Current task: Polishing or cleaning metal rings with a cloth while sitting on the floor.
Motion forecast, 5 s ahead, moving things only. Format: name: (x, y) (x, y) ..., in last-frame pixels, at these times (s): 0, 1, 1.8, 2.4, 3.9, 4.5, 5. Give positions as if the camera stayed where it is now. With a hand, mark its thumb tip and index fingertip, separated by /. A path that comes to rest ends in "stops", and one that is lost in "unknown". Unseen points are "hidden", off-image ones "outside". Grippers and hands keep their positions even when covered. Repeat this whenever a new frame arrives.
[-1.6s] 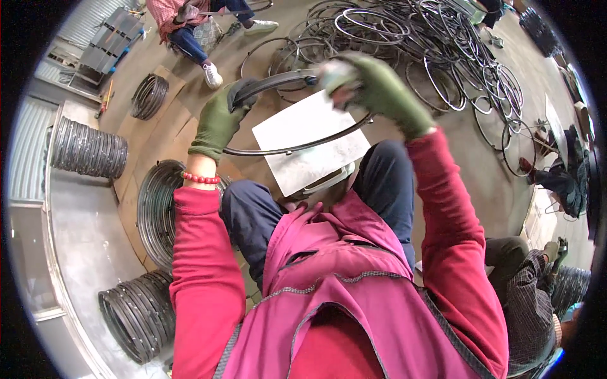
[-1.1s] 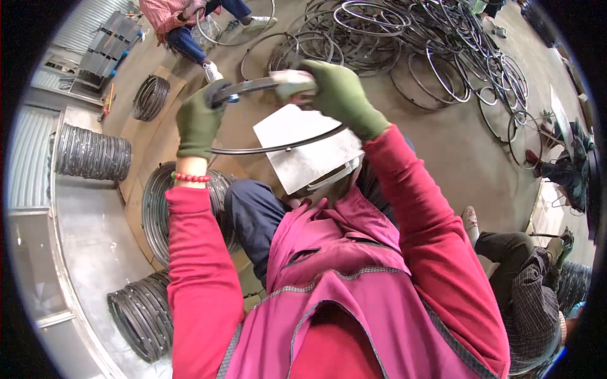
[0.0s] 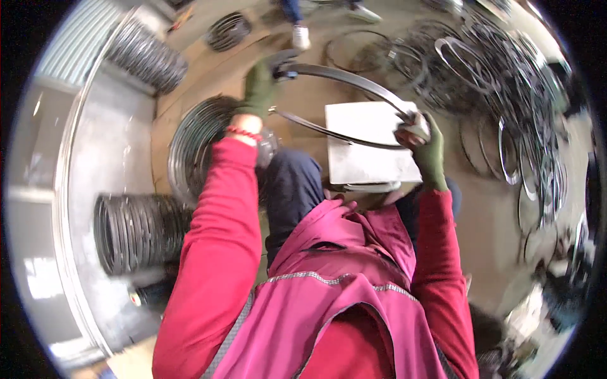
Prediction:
dark metal ring: (340, 106) (391, 125) (384, 123) (196, 139) (208, 150) (207, 153) (206, 156)
stained polishing cloth: (412, 131) (425, 147) (411, 156) (400, 202) (393, 205) (390, 208) (388, 208)
left hand: (286, 72)/(294, 54) (367, 183)/(361, 154) (324, 125)/(323, 129) (170, 193)/(179, 197) (193, 193)/(197, 194) (192, 194)/(202, 199) (231, 185)/(218, 169)
right hand: (404, 130)/(411, 114) (408, 141)/(412, 131) (410, 169)/(407, 154) (395, 203)/(392, 197) (387, 210)/(386, 204) (387, 209)/(383, 200) (383, 214)/(381, 203)

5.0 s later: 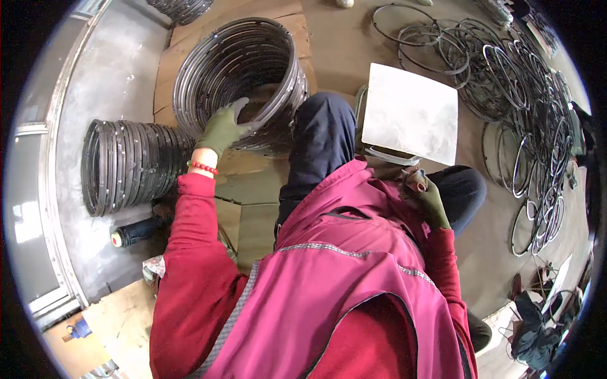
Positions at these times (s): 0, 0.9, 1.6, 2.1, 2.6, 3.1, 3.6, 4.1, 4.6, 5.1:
stained polishing cloth: (414, 182) (411, 183) (408, 184) (405, 183) (402, 181) stops
left hand: (253, 120)/(240, 101) (247, 139)/(239, 133) (245, 139)/(238, 131) (242, 138)/(237, 131) (240, 128)/(235, 110) (355, 118)/(348, 117) (365, 130)/(354, 127) stops
right hand: (407, 187)/(407, 175) (406, 191)/(407, 181) (403, 192)/(406, 179) (399, 190)/(404, 182) (401, 189)/(405, 185) stops

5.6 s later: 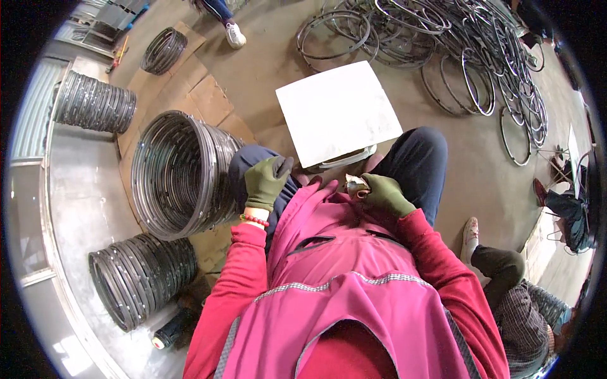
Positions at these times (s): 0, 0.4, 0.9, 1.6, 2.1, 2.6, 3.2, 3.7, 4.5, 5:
dark metal ring: (333, 34) (333, 34) (333, 34) (333, 34) (333, 34) (333, 34) (333, 34) (333, 34) (333, 34) (338, 50)
dark metal ring: (340, 43) (340, 43) (340, 43) (340, 43) (340, 43) (340, 43) (340, 43) (340, 43) (340, 43) (344, 59)
stained polishing cloth: (357, 187) (357, 187) (353, 185) (349, 185) (346, 184) (347, 184) (343, 183) (431, 94) (340, 61) (350, 84)
left hand: (291, 160)/(281, 167) (291, 160)/(280, 167) (289, 161)/(280, 163) (394, 162)/(405, 133) unknown
right hand: (357, 196)/(363, 186) (358, 194)/(363, 187) (356, 193)/(362, 185) (351, 193)/(356, 186) (350, 190)/(353, 183) (350, 194)/(355, 183) (346, 191)/(349, 183) (427, 94)/(426, 94) (342, 64)/(345, 57) (357, 86)/(358, 81)

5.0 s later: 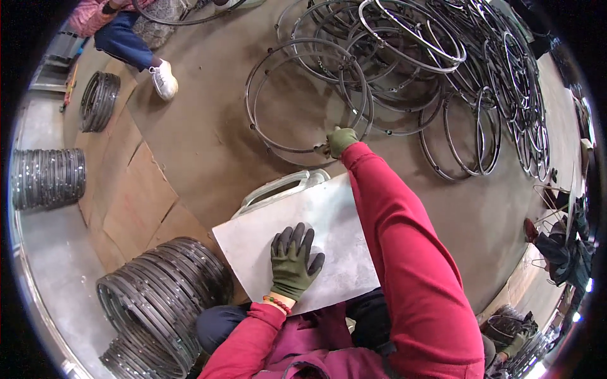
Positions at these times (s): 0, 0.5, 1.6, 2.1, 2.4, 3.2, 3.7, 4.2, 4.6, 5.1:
dark metal ring: (305, 96) (331, 96) (426, 213) (466, 270) (449, 316) outside outside (321, 373) (291, 334) (284, 354)
dark metal ring: (314, 110) (336, 111) (409, 218) (413, 229) stops
stained polishing cloth: (323, 148) (337, 150) (429, 254) (443, 310) (409, 339) outside outside outside (405, 334) (388, 368)
left hand: (320, 256)/(310, 231) (323, 255)/(313, 230) (316, 241)/(309, 218) (390, 266)/(389, 243) outside/(423, 368) outside outside outside (190, 354)/(178, 340) (190, 371)/(180, 359)
right hand: (332, 153)/(334, 140) (340, 158)/(347, 146) (422, 262)/(429, 250) (429, 317)/(443, 300) (395, 347)/(412, 329) unknown

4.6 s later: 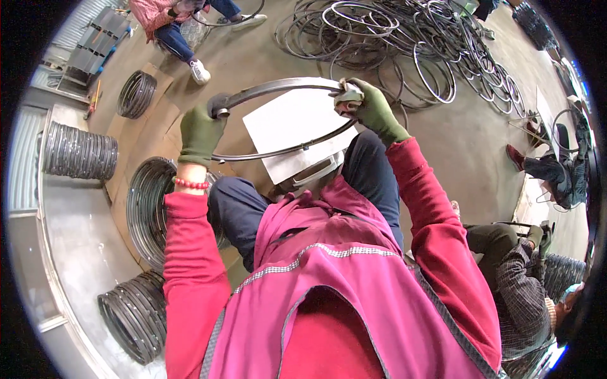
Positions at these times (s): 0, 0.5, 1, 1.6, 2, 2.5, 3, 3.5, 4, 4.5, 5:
dark metal ring: (283, 119) (277, 120) (294, 119) (283, 119) (299, 118) (283, 121) (267, 120) (294, 102) (292, 109) (289, 112) (272, 118)
stained polishing cloth: (347, 98) (335, 96) (281, 96) (307, 85) (259, 102) (300, 92) (299, 90) (330, 69) (371, 36) (246, 99) (300, 88)
left hand: (223, 108)/(220, 101) (219, 112)/(218, 102) (247, 101)/(247, 88) (228, 104)/(224, 93) (253, 99)/(253, 85) (227, 108)/(228, 95) (205, 114)/(205, 105) (224, 118)/(208, 85) (243, 99)/(243, 77) (249, 95)/(247, 76) (221, 107)/(222, 94)
right hand: (340, 106)/(341, 86) (327, 110)/(328, 88) (287, 107)/(292, 83) (306, 100)/(314, 76) (279, 109)/(282, 86) (301, 103)/(305, 81) (294, 105)/(300, 79) (328, 79)/(333, 56) (357, 46)/(351, 38) (260, 106)/(260, 84) (299, 100)/(299, 75)

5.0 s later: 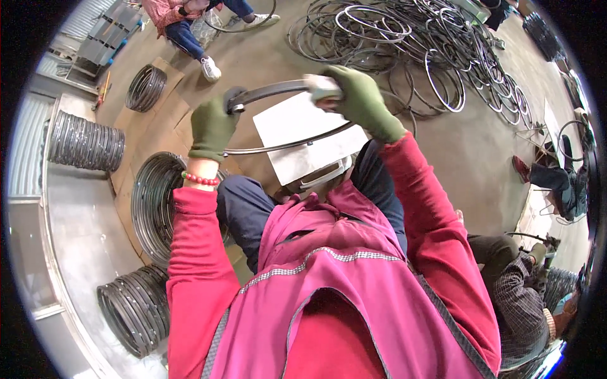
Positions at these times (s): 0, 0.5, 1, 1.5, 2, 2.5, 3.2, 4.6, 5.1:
dark metal ring: (292, 117) (296, 114) (281, 118) (319, 105) (310, 112) (292, 116) (281, 113) (309, 107) (311, 105)
stained polishing cloth: (322, 91) (335, 88) (343, 97) (303, 75) (323, 88) (282, 95) (303, 86) (323, 81) (322, 81)
left hand: (241, 102)/(243, 89) (245, 99)/(246, 88) (221, 107)/(220, 95) (267, 110)/(262, 67) (255, 103)/(253, 83) (242, 95)/(241, 86) (225, 101)/(226, 86) (270, 109)/(250, 70) (262, 94)/(260, 74)
right hand: (320, 103)/(323, 77) (330, 103)/(335, 76) (333, 108)/(337, 87) (316, 88)/(320, 65) (324, 98)/(325, 76) (284, 107)/(291, 84) (301, 98)/(310, 76) (324, 97)/(326, 71) (322, 88)/(327, 66)

